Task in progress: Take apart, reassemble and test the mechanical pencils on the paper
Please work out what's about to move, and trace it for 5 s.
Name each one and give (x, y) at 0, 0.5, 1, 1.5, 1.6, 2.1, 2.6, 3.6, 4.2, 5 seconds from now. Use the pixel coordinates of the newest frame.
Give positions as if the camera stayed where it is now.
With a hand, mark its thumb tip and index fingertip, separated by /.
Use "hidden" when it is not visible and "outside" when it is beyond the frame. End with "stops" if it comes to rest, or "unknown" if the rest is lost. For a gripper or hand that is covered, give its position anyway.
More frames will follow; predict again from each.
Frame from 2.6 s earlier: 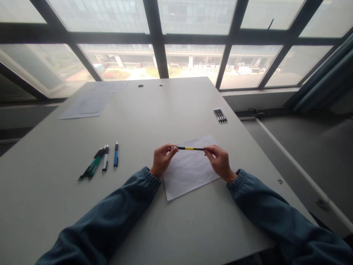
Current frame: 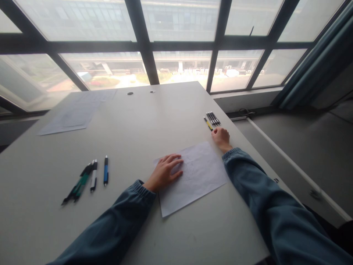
right hand: (214, 131)/(214, 134) (214, 128)/(214, 130) (214, 127)/(214, 129) (214, 127)/(214, 129) (214, 127)/(214, 129) (214, 132)/(214, 134) (206, 151)/(203, 152) (214, 129)/(213, 130) (212, 135)/(209, 135) (203, 152)/(201, 153)

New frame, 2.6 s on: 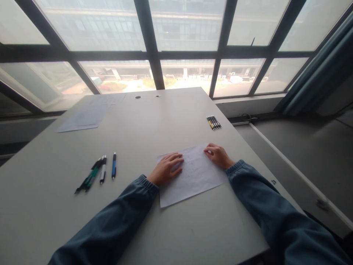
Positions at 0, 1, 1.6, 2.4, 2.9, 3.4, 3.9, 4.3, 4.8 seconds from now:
white and black mechanical pencil: (103, 170) (103, 170) (103, 170) (103, 170) (103, 170) (103, 170) (104, 171) (104, 171) (156, 158)
left hand: (182, 169)/(185, 161) (181, 169)/(185, 161) (182, 170)/(185, 162) (155, 170)/(157, 165) (84, 169)/(84, 168) (91, 172)/(90, 172) (109, 171)/(103, 175) (106, 173)/(102, 177) (157, 160)/(155, 168)
right hand: (206, 152)/(204, 153) (215, 132)/(215, 133) (212, 137)/(210, 138) (204, 153)/(202, 154) (204, 151)/(203, 152) (205, 151)/(203, 152) (204, 151)/(203, 152) (205, 151)/(202, 152) (196, 155)/(195, 158)

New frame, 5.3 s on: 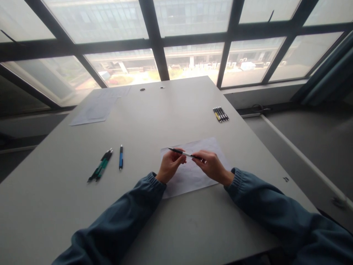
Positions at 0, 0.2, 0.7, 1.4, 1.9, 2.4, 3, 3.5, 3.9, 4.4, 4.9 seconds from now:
white and black mechanical pencil: (186, 155) (190, 150) (189, 145) stops
left hand: (187, 156)/(184, 153) (180, 152)/(177, 149) (177, 151)/(176, 146) stops
right hand: (193, 159)/(190, 158) (198, 152)/(195, 151) (203, 144)/(202, 143) stops

